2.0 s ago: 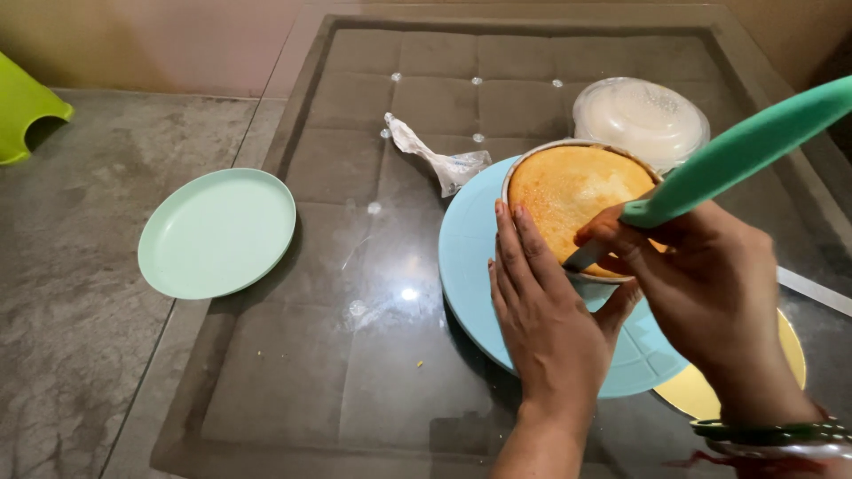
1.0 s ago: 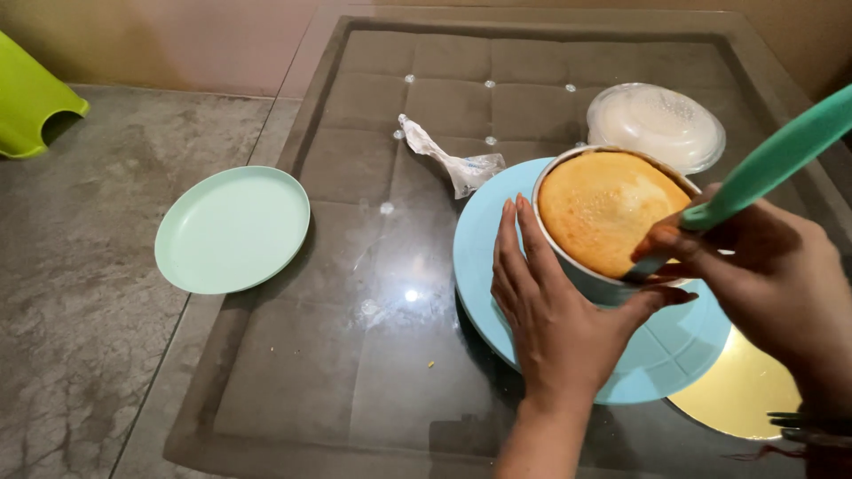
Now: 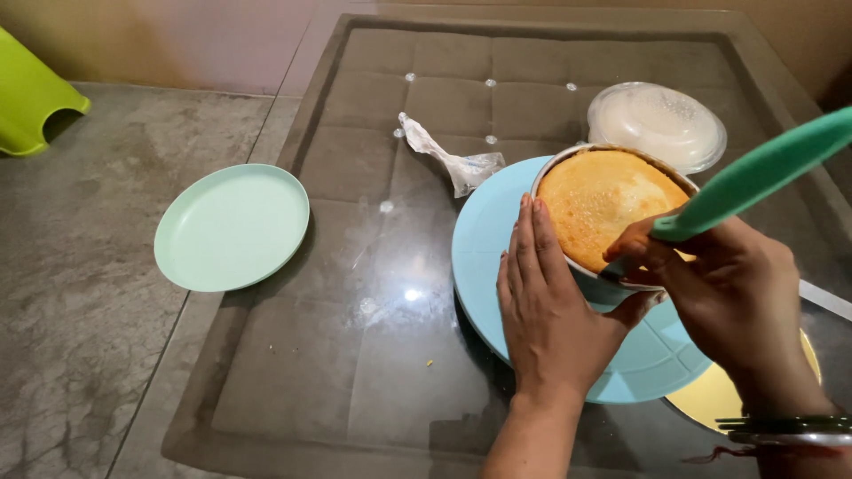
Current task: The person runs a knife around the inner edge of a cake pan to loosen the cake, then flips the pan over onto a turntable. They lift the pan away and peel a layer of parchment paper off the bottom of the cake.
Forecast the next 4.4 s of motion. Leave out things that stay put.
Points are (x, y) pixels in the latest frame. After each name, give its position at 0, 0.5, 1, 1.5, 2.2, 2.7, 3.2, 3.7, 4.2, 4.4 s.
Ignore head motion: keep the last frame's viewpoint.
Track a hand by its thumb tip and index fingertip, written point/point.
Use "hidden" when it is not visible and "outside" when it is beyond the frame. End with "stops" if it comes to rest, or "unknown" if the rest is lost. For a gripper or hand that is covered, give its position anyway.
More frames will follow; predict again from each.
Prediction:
green-handled knife: (706, 208) (679, 193) (689, 199) (714, 201) (705, 208) (697, 199) (687, 203) (678, 204) (715, 200) (727, 210)
left hand: (663, 295)/(529, 201) (650, 293)/(532, 203) (639, 288)/(530, 207) (676, 299)/(516, 205) (659, 282)/(519, 202) (653, 288)/(518, 204) (637, 280)/(527, 203) (619, 281)/(529, 209) (665, 285)/(514, 203) (666, 284)/(522, 200)
right hand: (646, 241)/(646, 225) (611, 234)/(619, 215) (617, 221)/(630, 202) (652, 244)/(648, 232) (639, 244)/(633, 233) (628, 232)/(636, 212) (614, 226)/(628, 205) (606, 225)/(621, 207) (656, 218)/(664, 213) (659, 235)/(659, 228)

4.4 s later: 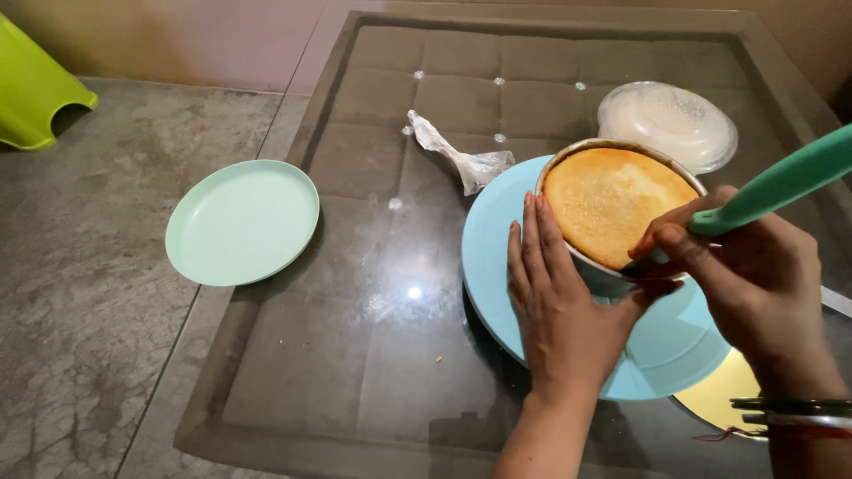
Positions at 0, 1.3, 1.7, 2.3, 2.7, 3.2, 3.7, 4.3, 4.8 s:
green-handled knife: (739, 209) (693, 203) (697, 202) (758, 211) (720, 207) (690, 200) (681, 204) (755, 212) (690, 217)
round metal pan with cake: (622, 212) (622, 210) (620, 210) (600, 212) (601, 216) (602, 216) (602, 212) (598, 227) (596, 227)
left hand: (676, 283)/(531, 198) (650, 289)/(540, 206) (661, 296)/(542, 215) (666, 282)/(524, 196) (664, 284)/(525, 199) (654, 282)/(525, 200) (625, 281)/(530, 201) (679, 299)/(519, 193) (665, 295)/(518, 197)
right hand: (670, 234)/(669, 226) (619, 222)/(635, 202) (619, 224)/(626, 215) (696, 234)/(685, 234) (652, 235)/(645, 230) (613, 234)/(622, 217) (604, 229)/(617, 214) (695, 238)/(687, 243) (632, 270)/(622, 263)

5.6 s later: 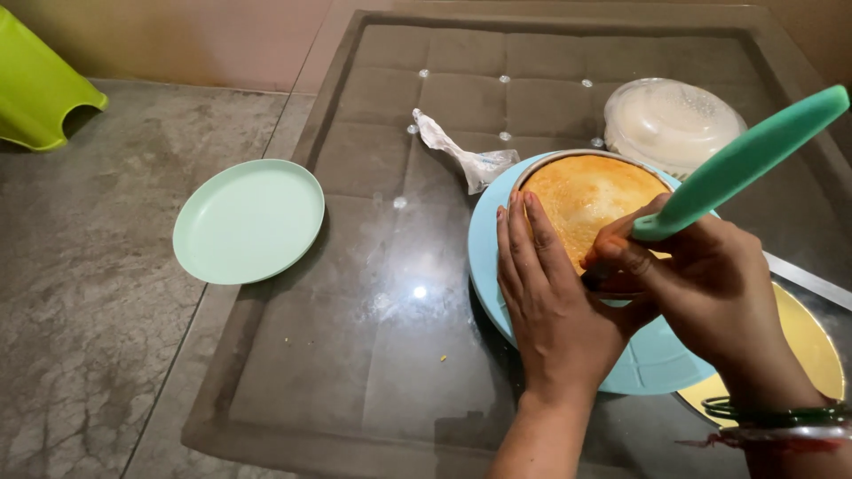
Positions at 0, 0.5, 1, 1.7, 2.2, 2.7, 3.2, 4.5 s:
green-handled knife: (686, 206) (683, 204) (741, 209) (691, 199) (688, 209) (673, 202) (737, 203) (714, 204)
round metal pan with cake: (598, 225) (599, 220) (613, 216) (611, 216) (613, 215) (617, 216) (606, 218) (605, 219)
left hand: (671, 286)/(525, 197) (662, 275)/(519, 194) (680, 290)/(522, 198) (660, 279)/(522, 200) (628, 288)/(525, 207) (619, 273)/(532, 209) (683, 288)/(526, 200) (672, 289)/(524, 205)
right hand: (614, 248)/(614, 237) (611, 247)/(621, 227) (674, 238)/(667, 232) (625, 231)/(637, 214) (609, 226)/(625, 210) (596, 226)/(611, 211) (677, 231)/(672, 226) (643, 229)/(648, 220)

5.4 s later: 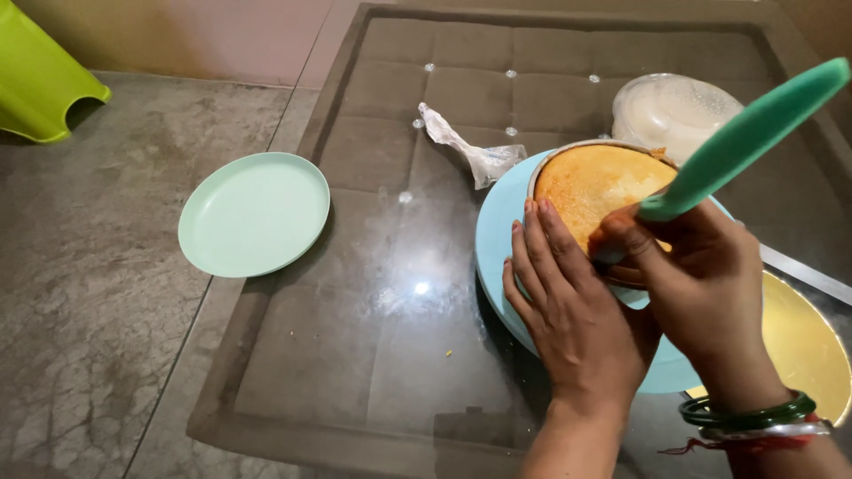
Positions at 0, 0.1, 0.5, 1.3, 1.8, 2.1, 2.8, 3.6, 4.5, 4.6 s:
green-handled knife: (692, 186) (710, 187) (767, 196) (791, 193) (777, 193) (773, 189) (784, 196) (772, 188) (791, 201) (805, 198)
left hand: (653, 285)/(539, 207) (689, 281)/(540, 198) (705, 296)/(548, 188) (693, 299)/(557, 190) (693, 296)/(556, 192) (691, 292)/(558, 194) (688, 287)/(557, 194) (685, 294)/(558, 199) (702, 292)/(549, 195) (699, 290)/(550, 194)
right hand: (617, 226)/(621, 214) (641, 224)/(644, 215) (706, 222)/(693, 232) (713, 218)/(725, 240) (710, 218)/(716, 245) (711, 213)/(720, 229) (723, 233)/(712, 249) (708, 225)/(707, 245) (812, 189)/(775, 184) outside/(786, 201)

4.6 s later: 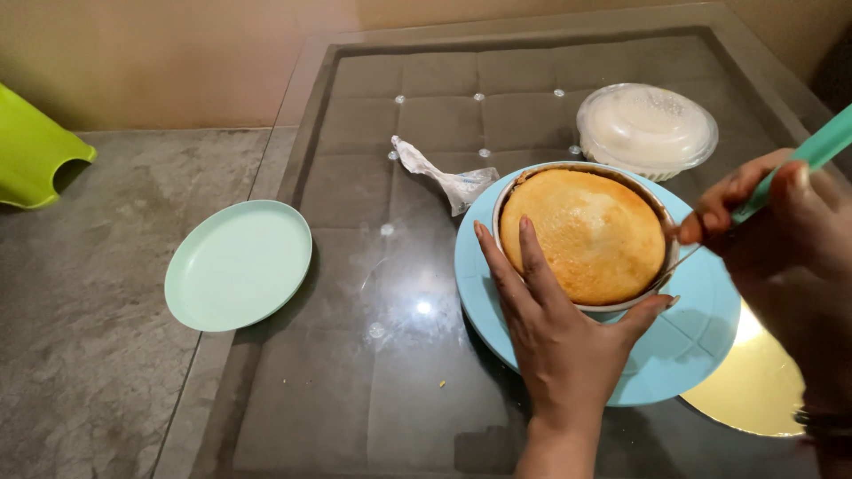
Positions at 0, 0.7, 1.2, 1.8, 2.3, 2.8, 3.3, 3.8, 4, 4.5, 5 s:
green-handled knife: (756, 202) (745, 209) (747, 204) (757, 204) (745, 228) (741, 231) (754, 227) (755, 230) (754, 237) (746, 209) (739, 240)
round metal pan with cake: (586, 237) (583, 239) (585, 239) (591, 243) (592, 246) (592, 247) (607, 241) stops
left hand: (671, 298)/(516, 220) (665, 292)/(511, 229) (673, 304)/(514, 227) (658, 322)/(529, 210) (668, 322)/(528, 212) (683, 299)/(532, 221) (678, 327)/(549, 210) (678, 317)/(524, 214) (675, 319)/(524, 216) (699, 327)/(555, 216) (685, 315)/(536, 215)
right hand: (802, 168)/(740, 205) (759, 204)/(705, 245) (771, 186)/(715, 234) (805, 167)/(748, 211) (789, 200)/(735, 239) (777, 192)/(731, 231) (806, 162)/(757, 201) (792, 179)/(743, 235) (777, 184)/(747, 224) (742, 181)/(741, 227) (801, 152)/(766, 192)

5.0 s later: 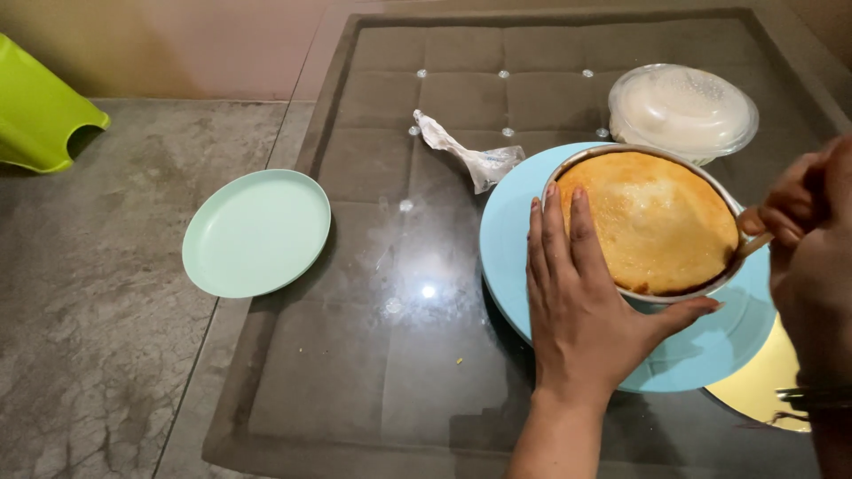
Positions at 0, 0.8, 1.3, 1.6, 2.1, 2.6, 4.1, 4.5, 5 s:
green-handled knife: (779, 230) (765, 251) (777, 210) (780, 237) (786, 242) (773, 222) (789, 248) (785, 252) (809, 232)
left hand: (718, 305)/(568, 196) (710, 306)/(557, 196) (726, 295)/(572, 205) (724, 315)/(576, 191) (708, 309)/(559, 191) (698, 290)/(562, 198) (717, 323)/(588, 189) (721, 315)/(585, 198) (726, 318)/(579, 192)
right hand: outside/(812, 181) outside/(795, 208) (782, 171)/(768, 209) (849, 147)/(831, 216) outside/(807, 238) (768, 169)/(731, 216) (816, 206)/(830, 236) (785, 240)/(799, 256) (800, 189)/(806, 197)

